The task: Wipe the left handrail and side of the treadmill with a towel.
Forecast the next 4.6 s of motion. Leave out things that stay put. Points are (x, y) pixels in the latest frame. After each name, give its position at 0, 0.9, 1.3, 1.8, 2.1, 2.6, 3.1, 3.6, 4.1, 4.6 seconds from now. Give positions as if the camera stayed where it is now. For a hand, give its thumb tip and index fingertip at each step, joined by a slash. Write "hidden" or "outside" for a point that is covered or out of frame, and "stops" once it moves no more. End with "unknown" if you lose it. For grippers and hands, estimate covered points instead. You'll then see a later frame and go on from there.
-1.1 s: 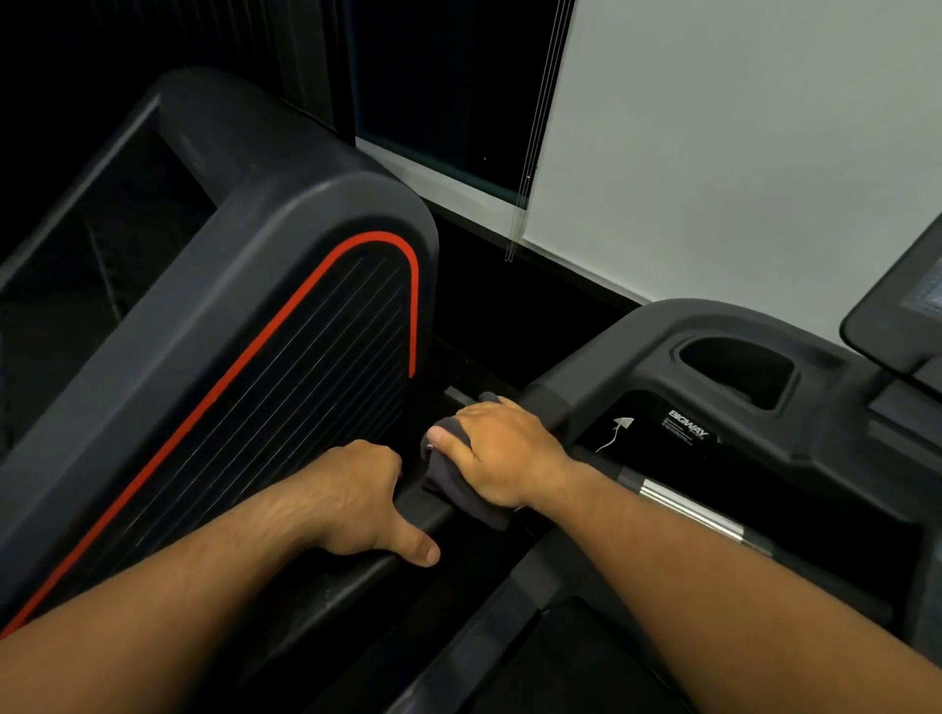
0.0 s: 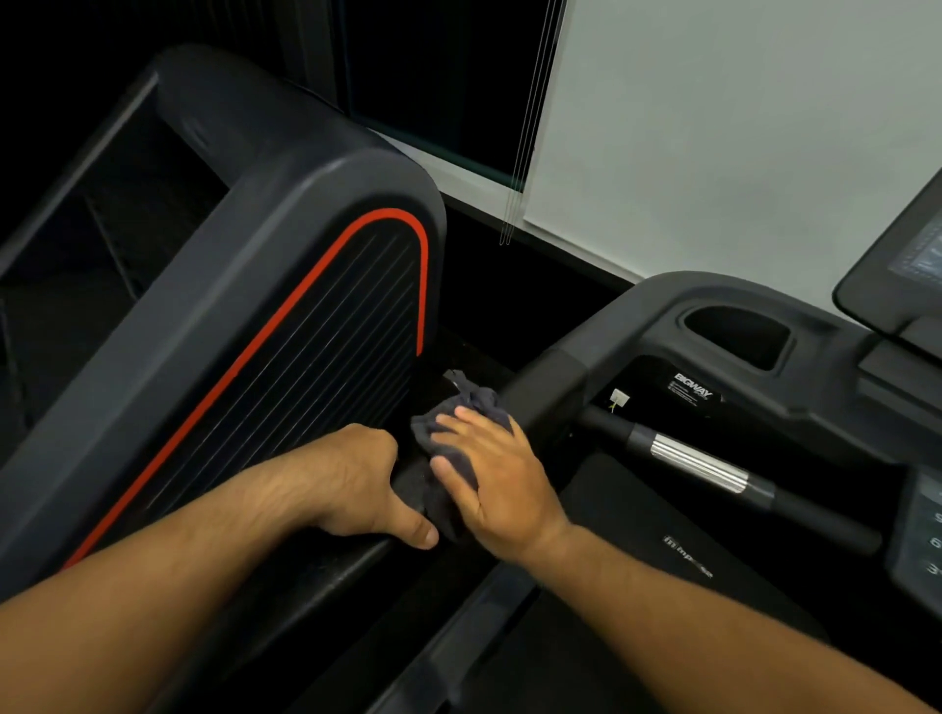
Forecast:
dark gray towel: (456, 449) (426, 463) (406, 486) (384, 511) (377, 516) (404, 512) (380, 533) (337, 580) (280, 596) (249, 609)
left hand: (434, 540)/(400, 491) (399, 551)/(378, 493) (361, 577)/(366, 526) (335, 615)/(339, 554) (325, 639)/(324, 530) (306, 677)/(297, 585) (264, 700)/(282, 600) outside/(213, 616) outside/(166, 685) (190, 571)/(176, 631)
right hand: (436, 451)/(428, 436) (396, 407)/(421, 441) (379, 467)/(373, 459) (357, 514)/(356, 484) (338, 456)/(364, 478) (352, 453)/(365, 460) (331, 492)/(354, 475) (278, 523)/(305, 518) (238, 609)/(254, 569) (208, 608)/(234, 574)

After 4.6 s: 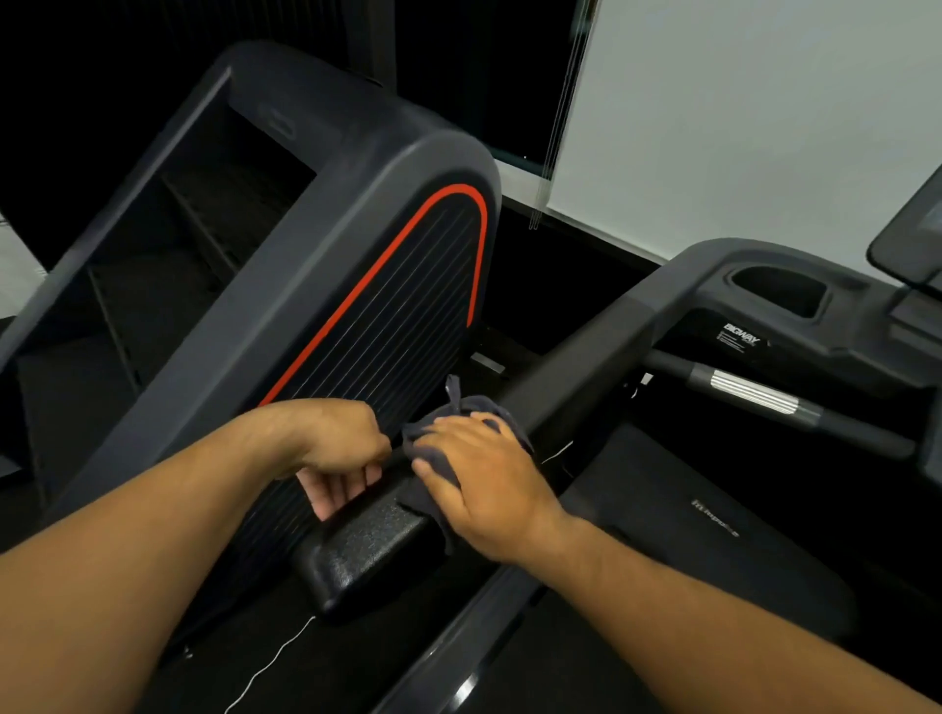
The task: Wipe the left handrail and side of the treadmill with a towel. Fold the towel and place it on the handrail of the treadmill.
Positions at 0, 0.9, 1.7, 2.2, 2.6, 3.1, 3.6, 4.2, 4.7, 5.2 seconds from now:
dark gray towel: (437, 467) (407, 510) (379, 528) (358, 542) (335, 551) (442, 511) (630, 473) (855, 570) outside outside
left hand: (376, 449)/(370, 492) (382, 420)/(369, 475) (399, 413)/(377, 479) (399, 409)/(381, 480) (388, 408)/(374, 479) (422, 351)/(411, 397) (643, 446)/(635, 443) (842, 469)/(853, 482) outside outside
right hand: (419, 457)/(413, 449) (372, 457)/(384, 463) (364, 515)/(366, 491) (352, 541)/(355, 508) (319, 558)/(325, 527) (439, 456)/(435, 450) (707, 381)/(632, 407) (872, 591)/(885, 506) outside outside

